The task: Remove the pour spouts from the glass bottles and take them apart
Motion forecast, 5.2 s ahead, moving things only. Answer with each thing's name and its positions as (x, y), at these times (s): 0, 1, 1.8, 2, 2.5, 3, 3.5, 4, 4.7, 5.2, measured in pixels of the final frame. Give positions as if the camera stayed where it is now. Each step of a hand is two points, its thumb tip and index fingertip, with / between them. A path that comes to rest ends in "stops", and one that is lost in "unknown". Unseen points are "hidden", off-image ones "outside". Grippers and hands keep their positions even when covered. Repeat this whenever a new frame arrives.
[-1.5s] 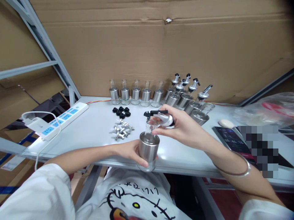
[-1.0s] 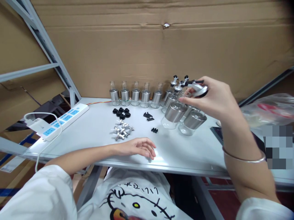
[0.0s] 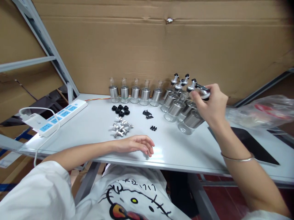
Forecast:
silver pour spout: (202, 93) (144, 137) (142, 140) (141, 140) (140, 139) (140, 137) (139, 133) (140, 132) (141, 133) (141, 135)
black spout lever: (202, 88) (144, 130) (143, 137) (141, 136) (153, 114) (152, 114) (149, 115) hidden hidden hidden
left hand: (149, 151)/(154, 147) (149, 148)/(149, 146) (149, 152)/(139, 152) (150, 154)/(141, 155) (147, 146)/(136, 148) (148, 145)/(139, 148) (148, 140)/(137, 143) (146, 137)/(135, 143) (140, 123)/(145, 143) (142, 137)/(142, 146)
right hand: (193, 94)/(200, 93) (143, 134)/(143, 139) (140, 143)/(139, 134) (141, 144)/(138, 136) (156, 114)/(156, 119) (153, 113)/(150, 113) (152, 116)/(148, 114) (148, 119)/(144, 120) (144, 127)/(142, 129) (147, 131)/(143, 132)

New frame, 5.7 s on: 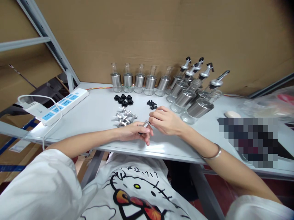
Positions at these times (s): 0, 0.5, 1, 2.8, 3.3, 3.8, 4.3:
right hand: (152, 122)/(151, 124) (152, 121)/(157, 127) (153, 117)/(152, 120) unknown

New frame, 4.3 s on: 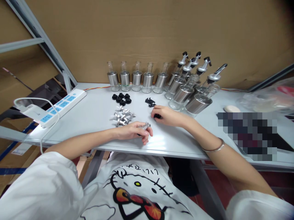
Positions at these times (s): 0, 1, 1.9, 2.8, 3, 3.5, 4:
silver pour spout: (146, 127) (146, 126) (150, 126) (151, 125) (151, 125) (149, 125) (146, 121)
left hand: (149, 135)/(150, 136) (150, 129)/(150, 133) (146, 119)/(142, 129) (143, 119)/(142, 127) (144, 121)/(142, 127) (147, 123)/(142, 128) (143, 119)/(141, 123)
right hand: (156, 118)/(153, 119) (147, 128)/(148, 125) (151, 127)/(155, 127) (151, 127)/(157, 128) (151, 127)/(157, 128) (149, 128)/(157, 129) (148, 121)/(152, 122)

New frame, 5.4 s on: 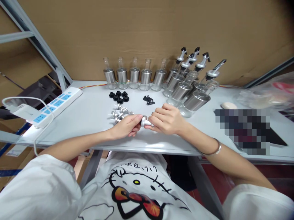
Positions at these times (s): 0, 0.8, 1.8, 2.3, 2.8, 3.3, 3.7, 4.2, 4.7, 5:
silver pour spout: (145, 122) (147, 118) (146, 121) (144, 120) (145, 144) (136, 118) (132, 121) (128, 122) (128, 123) (127, 120)
black ribbed rubber stopper: (141, 121) (145, 119) (144, 120) (138, 120) hidden (126, 107) (111, 95) stops
left hand: (145, 114)/(139, 126) (146, 117)/(136, 126) (141, 121)/(136, 124) (140, 122)/(132, 122) (136, 152)/(130, 140) (114, 108)/(118, 106) (109, 95)/(104, 100) (108, 98)/(106, 98) (109, 100)/(112, 97) (110, 99)/(113, 95)
right hand: (143, 126)/(154, 122) (151, 117)/(158, 126) (148, 121)/(148, 124) (145, 123)/(143, 123) (143, 139)/(149, 150) (135, 121)/(139, 130) (132, 125)/(134, 124) (132, 123)/(132, 122) (132, 127)/(131, 125) (132, 129)/(130, 127)

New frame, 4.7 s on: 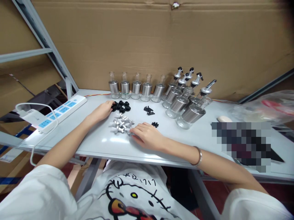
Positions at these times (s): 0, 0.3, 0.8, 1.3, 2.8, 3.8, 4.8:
glass bottle with steel sleeve: (193, 101) (193, 101) (193, 101) hidden (181, 133) (147, 148) (149, 146)
silver pour spout with black lever: (208, 89) (208, 89) (208, 89) (208, 89) (210, 96) (152, 127) (156, 102)
left hand: (111, 109)/(114, 106) (112, 107)/(115, 104) (128, 132)/(131, 120) (127, 123)/(132, 113) (149, 170)/(158, 135) (147, 164)/(155, 150) (146, 175)/(154, 152)
right hand: (132, 136)/(131, 134) (132, 137)/(130, 136) (132, 140)/(129, 137) (177, 87)/(179, 75) (213, 106)/(199, 94) (152, 138)/(146, 124) (160, 96)/(147, 109)

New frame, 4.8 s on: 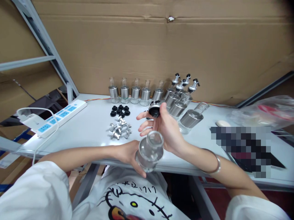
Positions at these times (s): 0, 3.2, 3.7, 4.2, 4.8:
glass bottle with steel sleeve: (149, 152) (192, 106) stops
silver pour spout with black lever: (155, 109) hidden (163, 117) (145, 128) (145, 129)

